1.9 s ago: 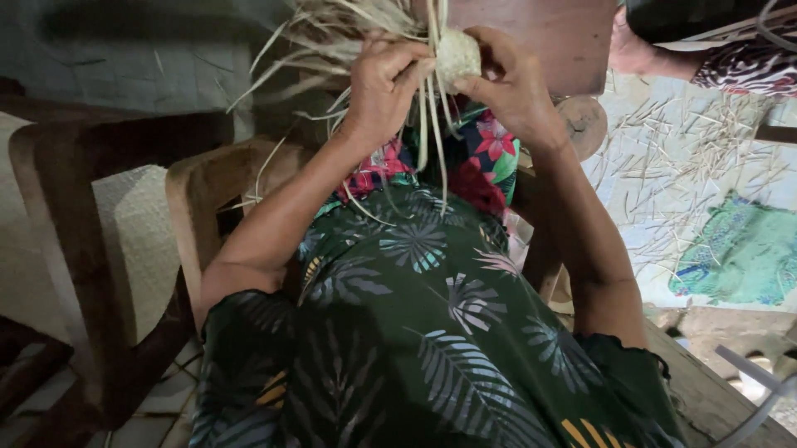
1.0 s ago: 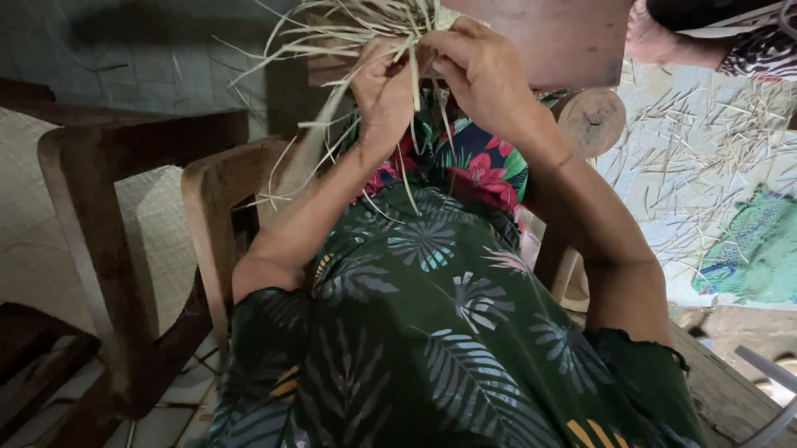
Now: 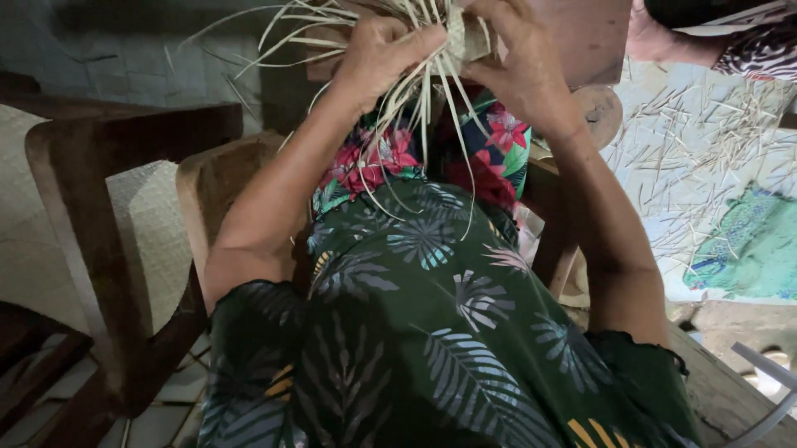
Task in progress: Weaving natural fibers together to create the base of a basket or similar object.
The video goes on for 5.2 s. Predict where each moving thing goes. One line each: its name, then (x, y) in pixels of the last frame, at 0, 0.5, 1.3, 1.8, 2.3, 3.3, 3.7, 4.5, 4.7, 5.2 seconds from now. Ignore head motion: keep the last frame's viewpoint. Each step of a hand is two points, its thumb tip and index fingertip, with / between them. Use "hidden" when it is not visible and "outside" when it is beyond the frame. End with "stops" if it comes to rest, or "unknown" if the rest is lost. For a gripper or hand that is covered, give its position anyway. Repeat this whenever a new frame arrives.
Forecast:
small woven straw basket with loose strands: (453, 35) (452, 33) (436, 33) (436, 25) (431, 24) (456, 31) (444, 34) (458, 42) (458, 41) (449, 21)
left hand: (442, 36)/(392, 63) (428, 60)/(424, 58) (439, 46)/(434, 46) (431, 37)/(440, 39) (438, 48)/(432, 56) (443, 50)/(422, 64) (432, 51)/(399, 66) (443, 41)/(417, 63) (440, 45)/(408, 63) (438, 41)/(440, 48)
right hand: (457, 64)/(462, 5) (459, 44)/(474, 12) (415, 41)/(417, 42) (424, 34)/(425, 39) (425, 37)/(426, 28) (448, 65)/(451, 65) (450, 30)/(441, 25) (466, 61)/(486, 28) (464, 63)/(485, 32) (451, 44)/(444, 36)

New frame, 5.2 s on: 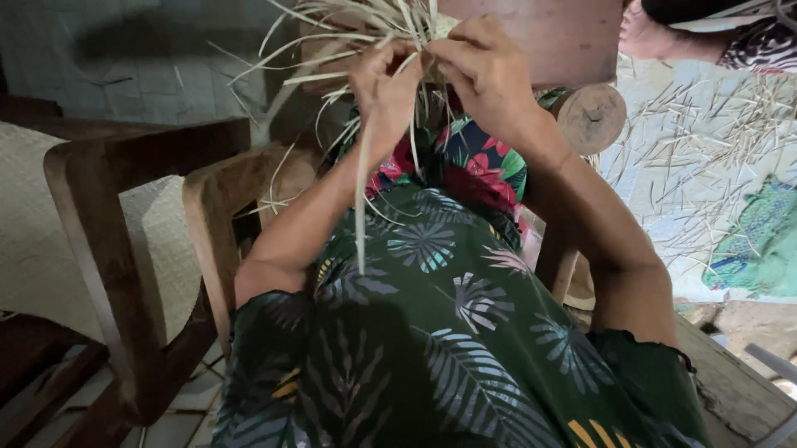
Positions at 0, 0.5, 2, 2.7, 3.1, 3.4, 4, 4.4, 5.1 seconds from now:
small woven straw basket with loose strands: (436, 32) (430, 35) (422, 44) (424, 36) (427, 38) (428, 41) (438, 41) (433, 45) (443, 50)
left hand: (426, 52)/(429, 58) (418, 56)/(415, 72) (426, 64)/(413, 77) (403, 64)/(431, 50) (430, 62)/(430, 63) (432, 55)/(435, 69) (431, 67)/(418, 78) (432, 57)/(432, 67) (430, 59)/(402, 78)
right hand: (439, 54)/(431, 47) (421, 58)/(456, 71) (426, 55)/(423, 60) (422, 38)/(454, 65) (432, 39)/(430, 48) (431, 41)/(432, 44) (448, 58)/(441, 55) (436, 49)/(430, 37) (458, 65)/(466, 42)

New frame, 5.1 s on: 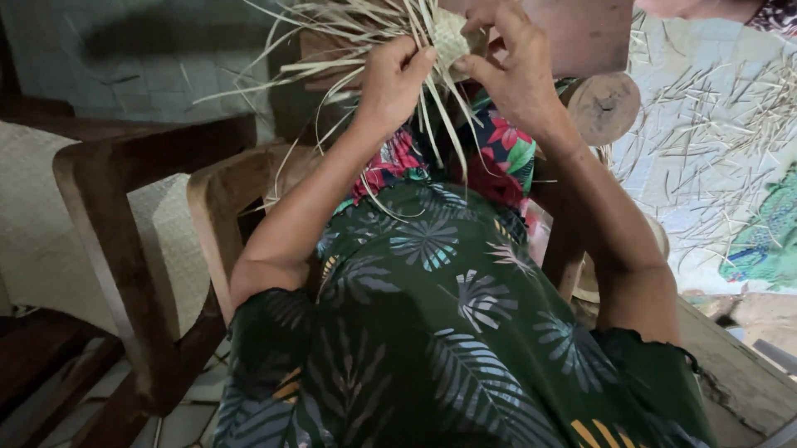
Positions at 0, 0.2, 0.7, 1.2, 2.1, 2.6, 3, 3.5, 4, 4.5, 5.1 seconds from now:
small woven straw basket with loose strands: (443, 42) (446, 42) (430, 28) (437, 26) (424, 36) (422, 43) (419, 36) (418, 35) (452, 5) outside (438, 21)
left hand: (430, 52)/(402, 73) (433, 49)/(429, 52) (426, 52)/(428, 41) (430, 49)/(423, 63) (419, 59)/(429, 59) (422, 58)/(422, 56) (420, 54)/(431, 51) (420, 54)/(426, 51) (439, 19)/(421, 46) (447, 30)/(436, 41) (424, 43)/(419, 50)
right hand: (458, 58)/(466, 34) (457, 60)/(470, 37) (442, 42)/(425, 39) (414, 102)/(399, 76) (423, 41)/(425, 40) (419, 42)/(418, 51) (413, 48)/(424, 62) (411, 26)/(414, 36) (450, 37)/(453, 39) (438, 15)/(453, 18) (431, 54)/(442, 54)

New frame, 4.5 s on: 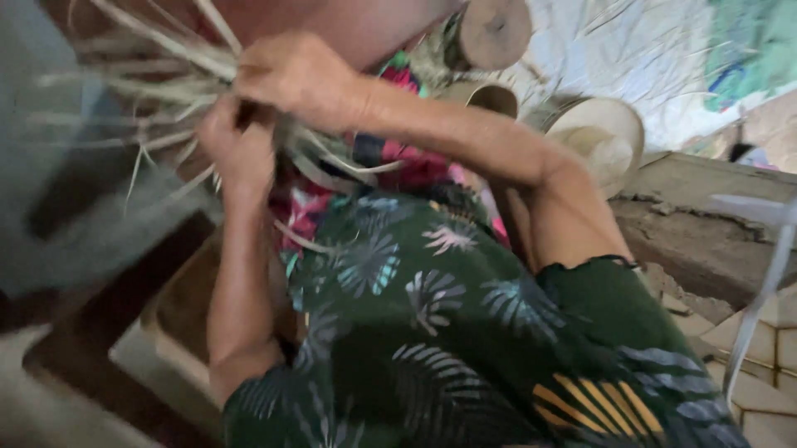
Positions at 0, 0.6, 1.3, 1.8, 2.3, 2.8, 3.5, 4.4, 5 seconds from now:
small woven straw basket with loose strands: (237, 80) (254, 96) (256, 103) (274, 91) (225, 107) (229, 111) (251, 121) (256, 129) (256, 130)
left hand: (270, 96)/(265, 110) (255, 119)/(259, 124) (248, 123)/(248, 135) (272, 103)/(255, 82) (240, 118)/(240, 120) (245, 118)/(231, 114) (226, 121)/(236, 163) (261, 140)/(240, 162) (256, 135)/(245, 154)
right hand: (241, 98)/(255, 93) (264, 126)/(276, 119) (272, 121)/(268, 71) (282, 107)/(279, 75) (247, 112)/(229, 112) (246, 104)/(236, 122) (280, 126)/(249, 91) (246, 128)/(253, 127) (233, 129)/(259, 127)

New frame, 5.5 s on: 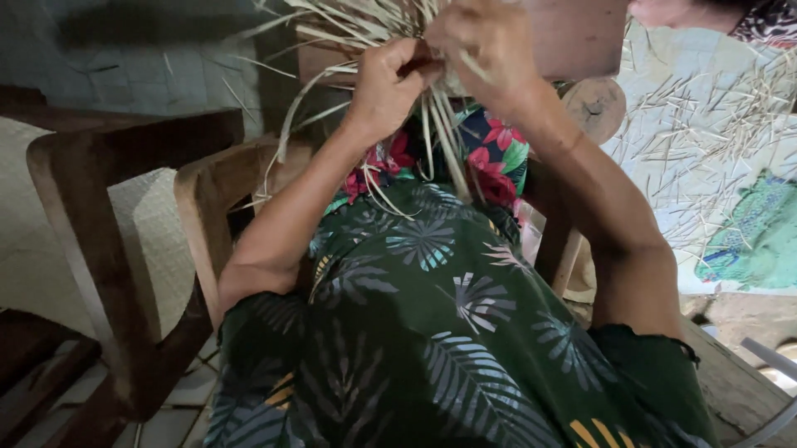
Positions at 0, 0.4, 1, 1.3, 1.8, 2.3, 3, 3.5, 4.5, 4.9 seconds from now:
small woven straw basket with loose strands: (438, 52) (433, 51) (433, 54) (437, 61) (453, 66) (456, 40) (441, 19) (440, 22) (451, 33) (426, 33)
left hand: (436, 65)/(435, 70) (420, 60)/(432, 46) (428, 71)/(419, 80) (428, 67)/(439, 66) (439, 63)/(429, 74) (435, 56)/(401, 77) (444, 39)/(436, 32) (428, 40)/(432, 32) (425, 57)/(423, 59) (426, 58)/(428, 61)
right hand: (440, 31)/(433, 38) (434, 43)/(441, 52) (424, 46)/(430, 46) (433, 55)/(434, 47) (474, 75)/(485, 37) (466, 59)/(464, 8) (448, 39)/(438, 24) (448, 45)/(447, 41) (454, 61)/(469, 8) (424, 52)/(427, 53)

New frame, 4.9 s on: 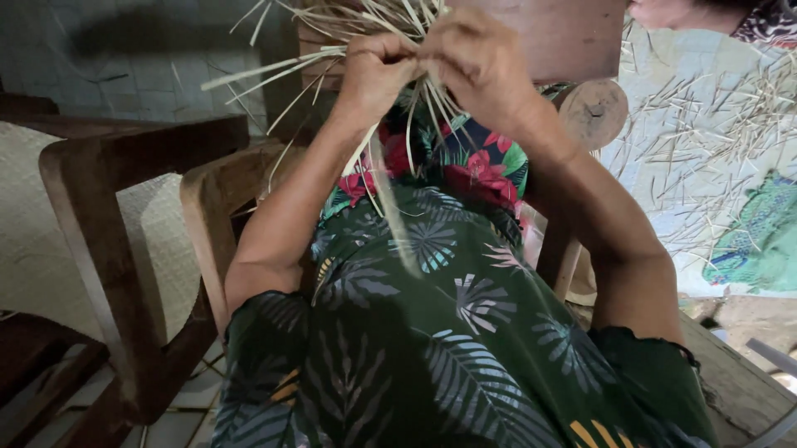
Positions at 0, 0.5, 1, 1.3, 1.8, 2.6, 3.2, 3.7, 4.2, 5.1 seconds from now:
small woven straw basket with loose strands: (423, 37) (420, 38) (423, 39) (433, 37) (428, 44) (434, 48) (434, 49) (455, 58) (453, 45) (451, 44)
left hand: (424, 62)/(426, 65) (431, 60)/(428, 66) (426, 60)/(402, 79) (425, 47)/(428, 53) (429, 57)/(435, 57) (437, 68)/(442, 63) (434, 60)/(438, 61) (437, 60)/(426, 76) (437, 58)/(441, 53) (431, 55)/(420, 53)
right hand: (422, 56)/(424, 57) (416, 44)/(424, 62) (424, 33)/(426, 51) (422, 65)/(427, 67) (420, 33)/(427, 44) (436, 43)/(433, 52) (429, 39)/(439, 56) (466, 74)/(474, 28) (455, 78)/(470, 15) (454, 68)/(469, 21)

